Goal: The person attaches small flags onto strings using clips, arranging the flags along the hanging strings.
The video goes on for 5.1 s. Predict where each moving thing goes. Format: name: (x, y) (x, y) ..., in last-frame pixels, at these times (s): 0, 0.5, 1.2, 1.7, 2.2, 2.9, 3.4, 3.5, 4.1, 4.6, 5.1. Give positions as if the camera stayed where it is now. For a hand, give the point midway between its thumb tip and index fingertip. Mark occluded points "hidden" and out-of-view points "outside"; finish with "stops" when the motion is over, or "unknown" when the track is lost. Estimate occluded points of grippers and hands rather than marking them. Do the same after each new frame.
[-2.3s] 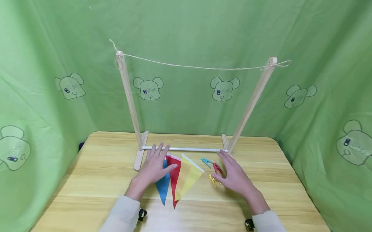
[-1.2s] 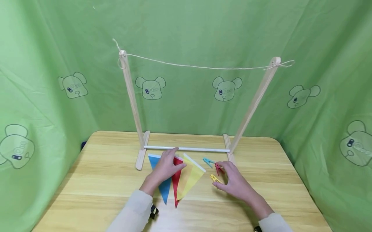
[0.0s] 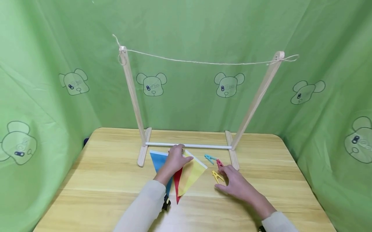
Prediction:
red triangular flag: (177, 175) (177, 175) (177, 175) (172, 156) (172, 155) (172, 154) (172, 154) (172, 154) (176, 190) (176, 175) (176, 175)

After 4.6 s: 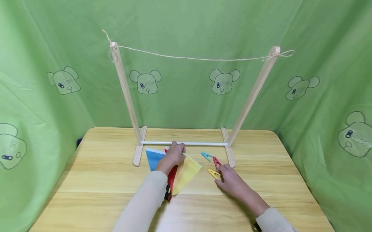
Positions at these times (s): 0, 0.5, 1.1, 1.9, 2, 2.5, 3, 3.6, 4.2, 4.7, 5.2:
yellow triangular flag: (186, 171) (187, 171) (189, 172) (194, 172) (194, 172) (195, 171) (197, 169) (197, 168) (194, 166) (193, 164) (192, 161)
yellow clothespin: (214, 173) (215, 174) (214, 172) (213, 170) (213, 170) (213, 170) (213, 169) (214, 167) (217, 163) (218, 156) (221, 150)
right hand: (225, 176) (226, 175) (225, 173) (223, 172) (223, 172) (223, 172) (223, 171) (224, 169) (227, 164) (229, 158) (232, 152)

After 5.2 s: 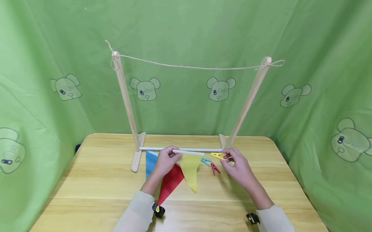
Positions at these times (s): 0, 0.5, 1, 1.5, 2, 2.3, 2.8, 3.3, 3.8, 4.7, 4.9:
yellow triangular flag: (190, 166) (189, 163) (186, 154) (189, 149) (191, 145) (194, 142) (197, 136) (203, 130) (209, 126) (213, 114) (215, 111)
yellow clothespin: (218, 155) (220, 151) (223, 143) (226, 138) (230, 130) (231, 126) (235, 118) (239, 110) (244, 99) (250, 82) (250, 80)
left hand: (191, 153) (191, 151) (190, 146) (191, 141) (194, 133) (196, 130) (198, 125) (203, 119) (210, 114) (213, 100) (214, 98)
right hand: (229, 156) (231, 152) (235, 145) (238, 140) (242, 132) (244, 127) (248, 120) (252, 112) (257, 101) (263, 83) (264, 81)

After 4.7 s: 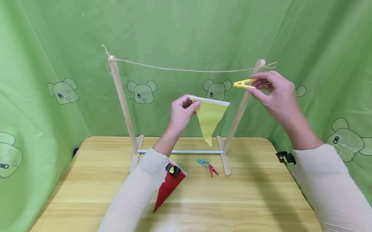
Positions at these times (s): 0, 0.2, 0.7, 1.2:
yellow triangular flag: (209, 115) (211, 113) (216, 108) (220, 103)
yellow clothespin: (244, 84) (244, 82) (246, 75) (248, 69)
left hand: (209, 102) (210, 100) (213, 93) (217, 89)
right hand: (257, 85) (258, 83) (259, 75) (262, 69)

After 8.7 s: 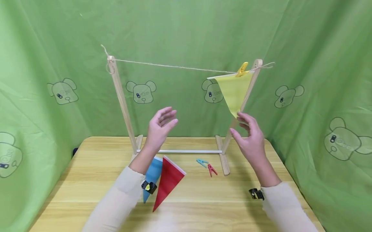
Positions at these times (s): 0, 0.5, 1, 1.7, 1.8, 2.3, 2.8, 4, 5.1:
blue triangular flag: (153, 173) (153, 173) (153, 173) (153, 173) (153, 173) (153, 173) (153, 173) (153, 173) (147, 168)
left hand: (184, 113) (178, 124) (174, 136) (173, 153) (173, 154) (175, 157) (176, 159) (176, 159) (176, 163)
right hand: (243, 121) (233, 135) (227, 148) (223, 162) (223, 163) (221, 167) (220, 171) stops

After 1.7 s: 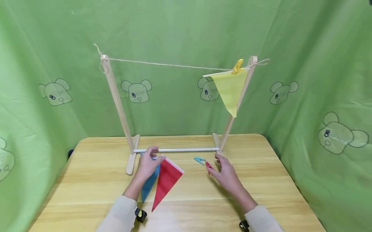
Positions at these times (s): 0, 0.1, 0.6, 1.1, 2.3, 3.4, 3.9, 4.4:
blue triangular flag: (149, 180) (149, 180) (149, 180) (149, 180) (149, 180) (143, 168) stops
left hand: (171, 151) (171, 153) (173, 156) (173, 158) (173, 158) (174, 162) stops
right hand: (220, 160) (220, 161) (218, 164) (218, 168) stops

